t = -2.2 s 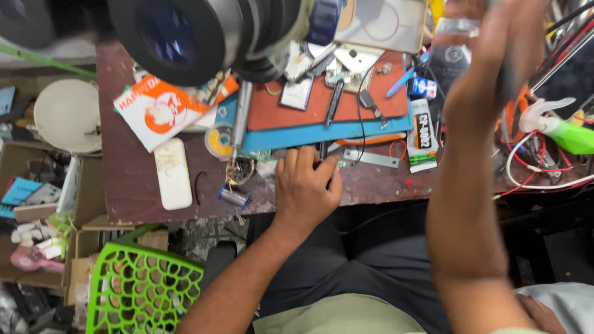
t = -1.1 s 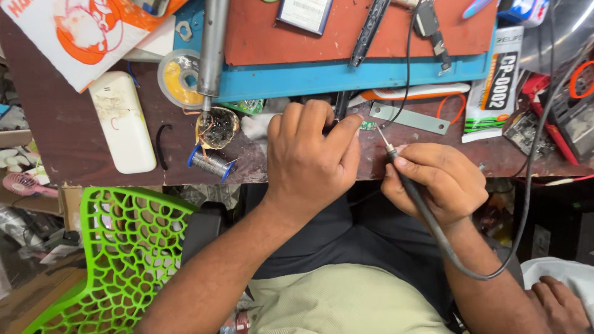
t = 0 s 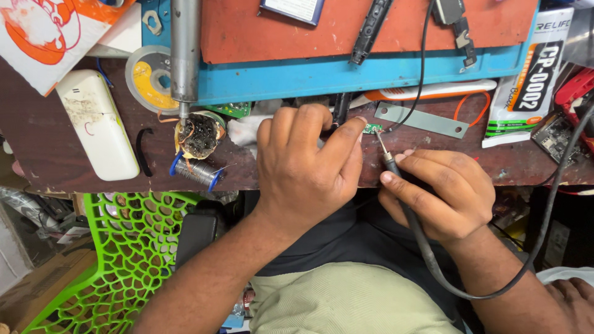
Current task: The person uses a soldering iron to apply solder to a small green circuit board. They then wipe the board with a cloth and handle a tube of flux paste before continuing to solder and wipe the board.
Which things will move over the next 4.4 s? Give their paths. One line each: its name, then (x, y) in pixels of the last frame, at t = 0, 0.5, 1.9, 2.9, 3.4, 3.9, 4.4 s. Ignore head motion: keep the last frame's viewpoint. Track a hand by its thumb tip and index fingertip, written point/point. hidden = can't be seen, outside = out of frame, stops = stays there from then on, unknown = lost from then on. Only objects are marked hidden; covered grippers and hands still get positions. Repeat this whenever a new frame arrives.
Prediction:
black-handled soldering iron: (407, 204) (406, 204) (412, 198) (415, 203) (414, 202) (414, 203) (418, 207)
flux paste syringe: hidden hidden hidden hidden hidden outside (259, 199)
left hand: (351, 137)/(359, 120) (352, 135)/(359, 120) (361, 160)/(367, 140) unknown
right hand: (381, 177)/(386, 174) (383, 177)/(386, 175) (388, 177)/(394, 173) (393, 175)/(399, 179) (393, 173)/(398, 178) stops

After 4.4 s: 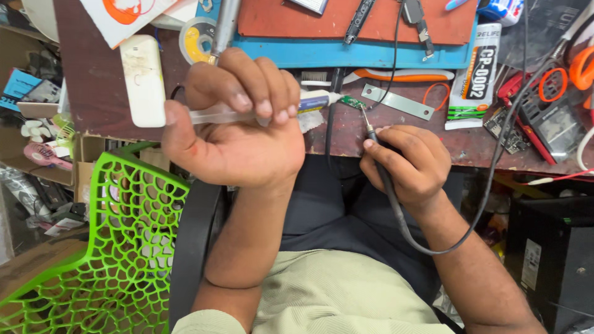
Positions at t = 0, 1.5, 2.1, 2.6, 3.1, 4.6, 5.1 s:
flux paste syringe: (260, 109) (291, 99) (289, 98) (288, 96) (286, 96) hidden outside
left hand: (159, 105)/(243, 113) (232, 86)/(288, 103) (224, 83)/(284, 101) (225, 76)/(283, 99) (221, 75)/(279, 97) unknown

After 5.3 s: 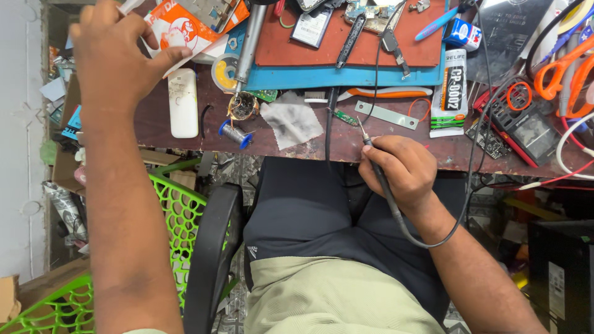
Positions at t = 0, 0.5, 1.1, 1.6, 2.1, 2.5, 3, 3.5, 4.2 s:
left hand: (181, 63)/(145, 58) (309, 119)/(303, 110) (338, 126)/(340, 110) (340, 122)/(340, 111) stops

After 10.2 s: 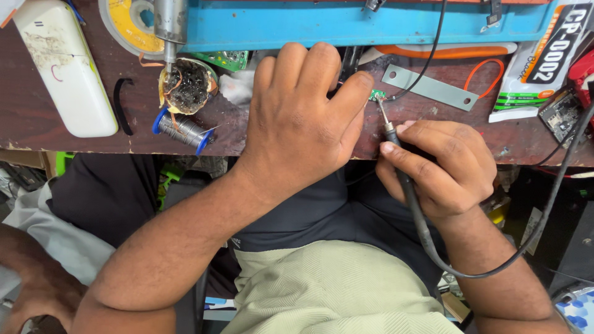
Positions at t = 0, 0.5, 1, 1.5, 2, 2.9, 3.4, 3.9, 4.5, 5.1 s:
black-handled soldering iron: (405, 181) (412, 181) (409, 182) (408, 180) (408, 179) (425, 173) (448, 176) (461, 178) (457, 185) (447, 188)
left hand: (358, 99)/(361, 78) (359, 98)/(363, 76) (359, 97)/(362, 77) (359, 101)/(362, 85) (361, 99)/(358, 91) (361, 99)/(361, 87) (358, 101)/(364, 88) (353, 100)/(357, 89) (360, 101)/(361, 81) (362, 97)/(363, 80)
right hand: (378, 145)/(387, 146) (390, 138)/(406, 150) (384, 140)/(397, 151) (382, 139)/(394, 148) (385, 141)/(396, 146) (399, 136)/(416, 139) (420, 137)/(445, 141) (437, 138)/(460, 144) (436, 151)/(471, 158) (426, 155)/(455, 162)

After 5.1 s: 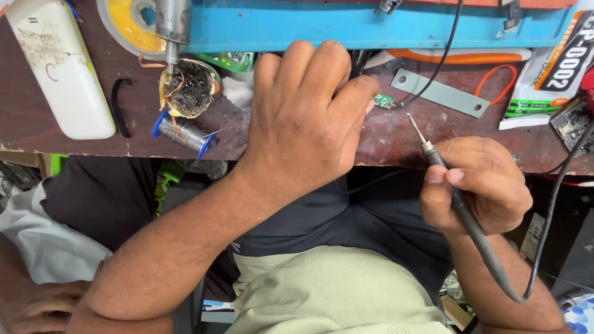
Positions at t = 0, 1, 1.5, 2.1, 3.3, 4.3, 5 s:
black-handled soldering iron: (455, 197) (460, 206) (438, 186) (423, 190) (420, 188) (419, 189) (421, 198)
left hand: (369, 102)/(370, 84) (363, 105)/(362, 95) (365, 107)/(364, 95) (370, 104)/(367, 91) stops
right hand: (432, 162)/(463, 170) (440, 164)/(471, 190) (412, 140)/(432, 136) (394, 148)/(415, 149) (394, 148)/(410, 149) (395, 148)/(410, 151) (398, 155)/(416, 159)

